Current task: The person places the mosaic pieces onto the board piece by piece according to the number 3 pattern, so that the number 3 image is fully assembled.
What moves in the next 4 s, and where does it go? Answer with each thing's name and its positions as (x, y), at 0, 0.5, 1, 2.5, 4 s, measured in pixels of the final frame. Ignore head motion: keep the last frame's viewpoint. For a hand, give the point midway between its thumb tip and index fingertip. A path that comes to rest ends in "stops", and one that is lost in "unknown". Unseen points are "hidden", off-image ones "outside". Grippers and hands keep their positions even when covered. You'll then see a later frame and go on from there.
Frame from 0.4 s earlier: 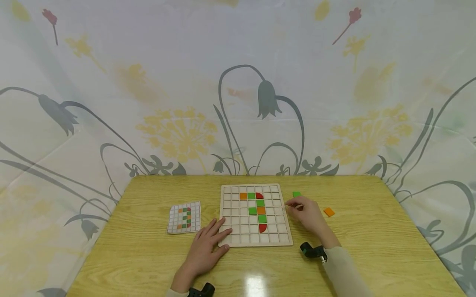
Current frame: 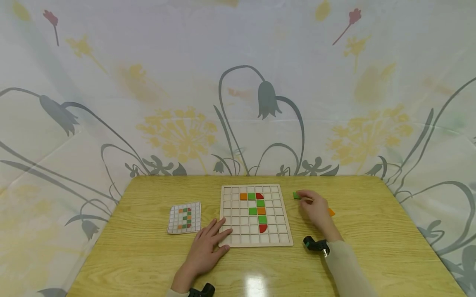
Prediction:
green square mosaic piece: (297, 196) (297, 195) (298, 195) (297, 200) (287, 206)
right hand: (300, 196) (299, 192) (298, 194) (298, 198) (286, 205)

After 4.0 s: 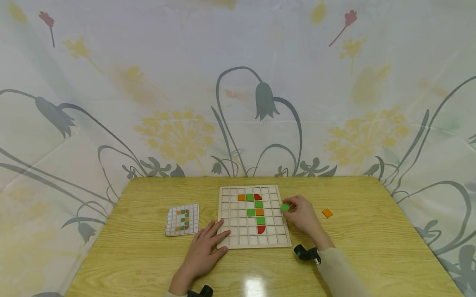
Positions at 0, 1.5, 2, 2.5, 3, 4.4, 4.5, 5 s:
green square mosaic piece: (285, 207) (254, 229) stops
right hand: (284, 206) (256, 229) (254, 231) (255, 231) (254, 231) (272, 218) (276, 217) (303, 210)

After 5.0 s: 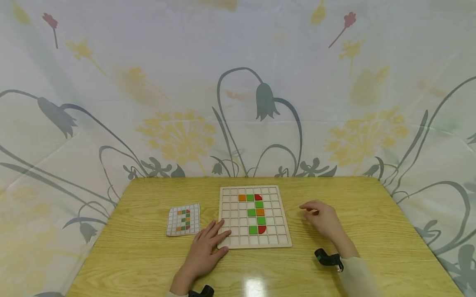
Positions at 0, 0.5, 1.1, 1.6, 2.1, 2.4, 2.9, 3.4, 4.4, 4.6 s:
orange square mosaic piece: (327, 213) (327, 213) (327, 212) (328, 212) (325, 214) (325, 214) (317, 213) (296, 215) (267, 223) (261, 225)
right hand: (303, 210) (324, 209) (326, 209) (326, 211) (324, 213) (324, 214) (315, 213) (295, 214) (266, 223) (262, 225)

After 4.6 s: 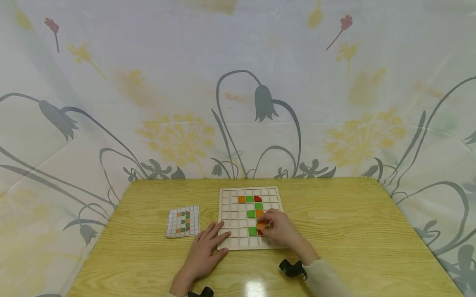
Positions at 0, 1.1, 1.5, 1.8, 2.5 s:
orange square mosaic piece: (261, 226) (245, 232) stops
right hand: (262, 226) (245, 232) stops

